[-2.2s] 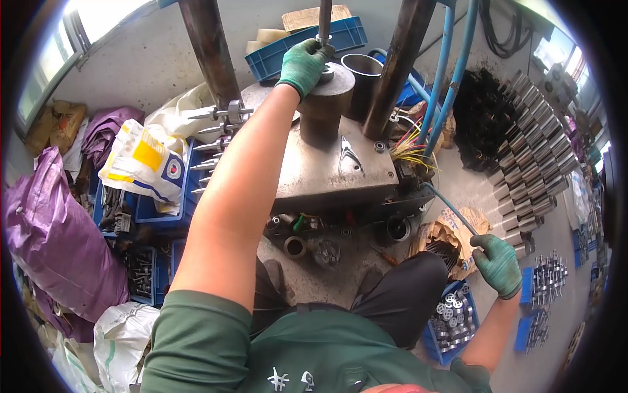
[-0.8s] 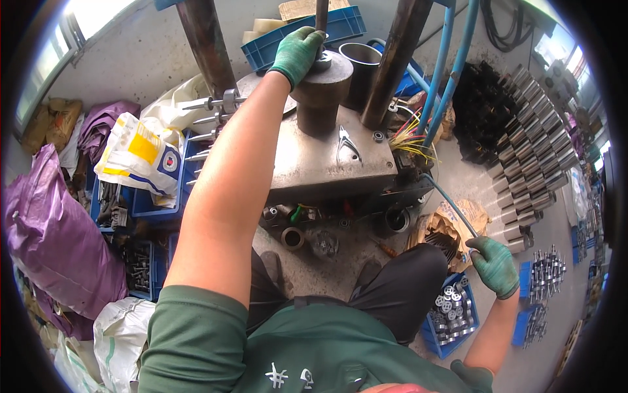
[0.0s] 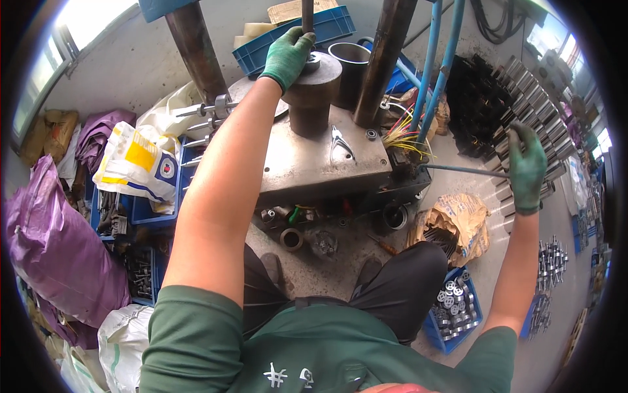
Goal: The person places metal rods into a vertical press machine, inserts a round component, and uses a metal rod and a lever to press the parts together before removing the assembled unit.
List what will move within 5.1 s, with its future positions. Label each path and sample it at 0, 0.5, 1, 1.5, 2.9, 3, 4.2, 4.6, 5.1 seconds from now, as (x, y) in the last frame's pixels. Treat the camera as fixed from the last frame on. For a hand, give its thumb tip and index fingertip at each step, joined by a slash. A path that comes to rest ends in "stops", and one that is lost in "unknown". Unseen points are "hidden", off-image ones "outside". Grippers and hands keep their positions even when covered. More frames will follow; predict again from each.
press lever with ball knob: (469, 170) (466, 146) (465, 156) (466, 185) (465, 198) stops
steel shaft assembly with discs: (309, 62) (312, 57) (333, 207) (336, 211) hidden hidden hidden hidden hidden
steel pressing sleeve rod: (307, 18) (313, 11) (311, 147) (324, 159) stops
cardboard bearings box: hidden hidden hidden (206, 352) (206, 352) (206, 352) (206, 352) (221, 351) (220, 350)
left hand: (312, 35)/(312, 35) (320, 40)/(320, 35) (322, 173)/(335, 185) (330, 179)/(342, 194) (152, 198)/(158, 193) (153, 210)/(158, 206) (221, 297)/(219, 297) (173, 325)/(170, 324) (176, 361)/(167, 359)
right hand: (510, 132)/(513, 123) (490, 85)/(497, 77) (491, 106)/(493, 105) (498, 177)/(500, 172) (379, 219)/(374, 213) (381, 219)/(375, 213) (392, 205)/(388, 203) (388, 203)/(385, 201) (395, 202)/(391, 200)

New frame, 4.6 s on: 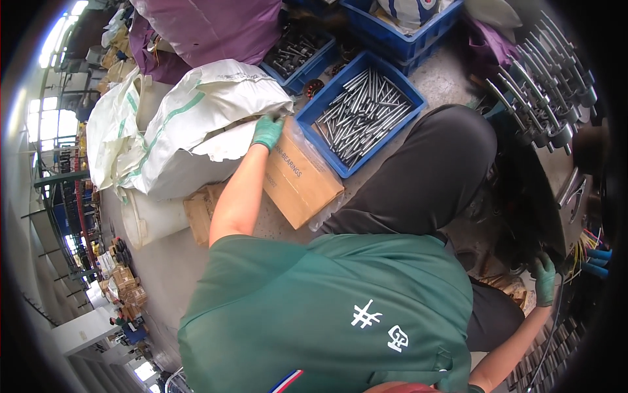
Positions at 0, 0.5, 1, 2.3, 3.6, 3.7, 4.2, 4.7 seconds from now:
left hand: (284, 118)/(280, 114) (247, 148)/(238, 139) (249, 135)/(244, 131) (252, 118)/(253, 117) (253, 130)/(253, 136) (246, 128)/(248, 136) (230, 132)/(232, 134) (250, 132)/(244, 133)
right hand: (536, 258)/(534, 251) (537, 262)/(535, 256) (534, 269)/(533, 261) (530, 273)/(529, 267) (529, 271)/(528, 265) (530, 266)/(529, 261) (527, 259)/(525, 253) (532, 267)/(532, 259)

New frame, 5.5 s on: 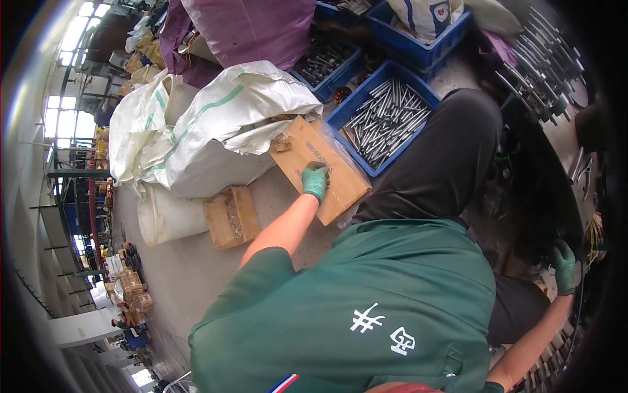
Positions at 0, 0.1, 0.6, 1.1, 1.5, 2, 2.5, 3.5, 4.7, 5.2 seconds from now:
strip of brown packing tape: (282, 144) (282, 144) (288, 129) (281, 141) (283, 138) (279, 141) (288, 152) (344, 220) hidden hidden
left hand: (319, 166)/(319, 163) (324, 164)/(321, 159) (287, 139)/(290, 135) (283, 144)/(276, 139) (288, 141)/(278, 137) (290, 147)/(288, 141) (294, 163)/(294, 157) (327, 268)/(326, 270) (291, 190)/(292, 185) (292, 193)/(291, 182)

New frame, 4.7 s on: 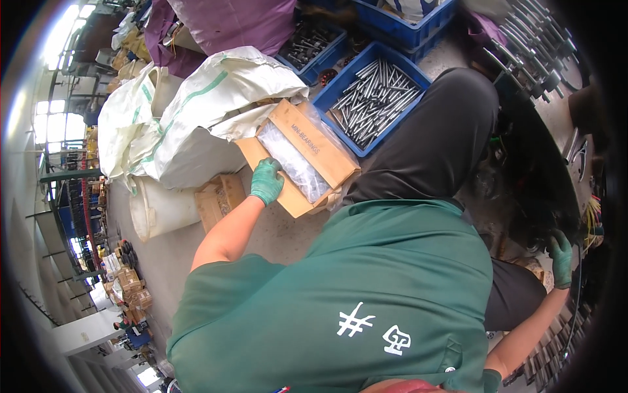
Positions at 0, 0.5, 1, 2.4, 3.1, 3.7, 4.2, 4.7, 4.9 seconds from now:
cardboard bearings box: (299, 157) (300, 160) (301, 157) (313, 143) stops
clear plastic liner bag: (293, 162) (293, 162) (300, 164) (295, 181) (285, 163) (298, 181) (292, 172) (273, 154) (271, 149)
left hand: (279, 173)/(280, 169) (281, 176)/(279, 165) (289, 152)/(287, 142) (307, 218)/(310, 219) (327, 176)/(336, 168) (305, 166)/(307, 171) (293, 156)/(289, 153) (303, 137)/(302, 133) (304, 130)/(303, 126)
right hand: (552, 239)/(550, 231) (553, 239)/(551, 233) (554, 236)/(553, 229) (555, 237)/(554, 228) (553, 237)/(553, 228) (553, 237)/(552, 229) (552, 241)/(551, 233) (543, 237)/(542, 229) (538, 234)/(536, 226)

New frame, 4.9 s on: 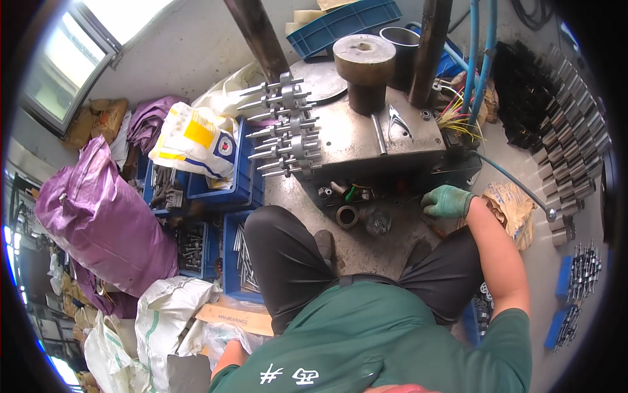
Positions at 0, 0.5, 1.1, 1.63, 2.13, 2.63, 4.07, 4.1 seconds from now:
clear plastic liner bag: (228, 340) (225, 333) (223, 327) (231, 331) (197, 325) stops
white plastic bearing tube: hidden hidden hidden hidden (310, 212) (364, 118) (369, 114) (369, 114)
white plastic bearing tube: hidden hidden hidden hidden (315, 197) (437, 131) (394, 138) (396, 139)
left hand: (238, 312)/(235, 309) (230, 300)/(227, 295) (219, 292)/(216, 282) (234, 306)/(237, 295) (289, 214)/(304, 189) (366, 119)/(366, 100) (385, 119)/(382, 125) (385, 118)/(385, 126)
right hand: (427, 212)/(424, 207) (422, 209)/(418, 203) (422, 208)/(418, 202) (429, 203)/(423, 195) (372, 189)/(356, 144) (426, 130)/(427, 125) (407, 142)/(393, 138) (411, 136)/(400, 137)

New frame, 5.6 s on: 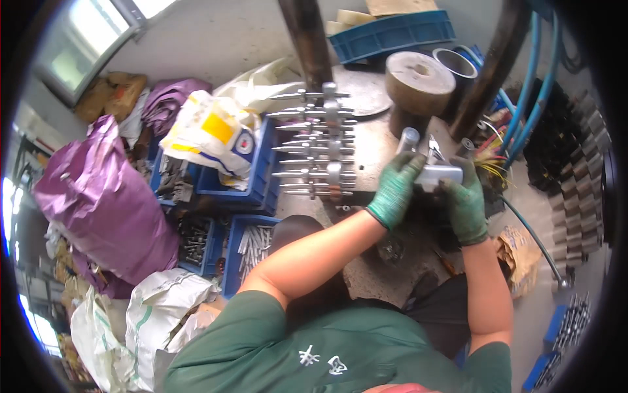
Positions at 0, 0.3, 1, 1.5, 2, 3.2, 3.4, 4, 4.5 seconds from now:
white plastic bearing tube: (438, 176) (444, 183) (55, 192) hidden hidden hidden hidden hidden hidden
stack of small steel bearings: hidden hidden (460, 177) (462, 153) stops
small round bearing: hidden hidden hidden (473, 157) (475, 158) (500, 147) (498, 145) (490, 159) (477, 164)
thin steel shaft rod: hidden hidden hidden hidden hidden hidden hidden (268, 242) (225, 191)
left hand: (419, 158)/(426, 162) (432, 175)/(429, 168) (75, 165)/(89, 151) (269, 127)/(282, 126) (289, 114)/(294, 116) (241, 202)/(240, 196) (250, 251)/(247, 250) (275, 247)/(272, 246) (237, 209)/(243, 183)
right hand: (444, 181)/(448, 160) (445, 185)/(445, 171) (478, 168)/(470, 145) (482, 158)/(484, 143) (467, 156)/(473, 142) (499, 156)/(499, 145) (504, 158)/(500, 147) (494, 165)/(493, 154) (480, 170)/(478, 155)

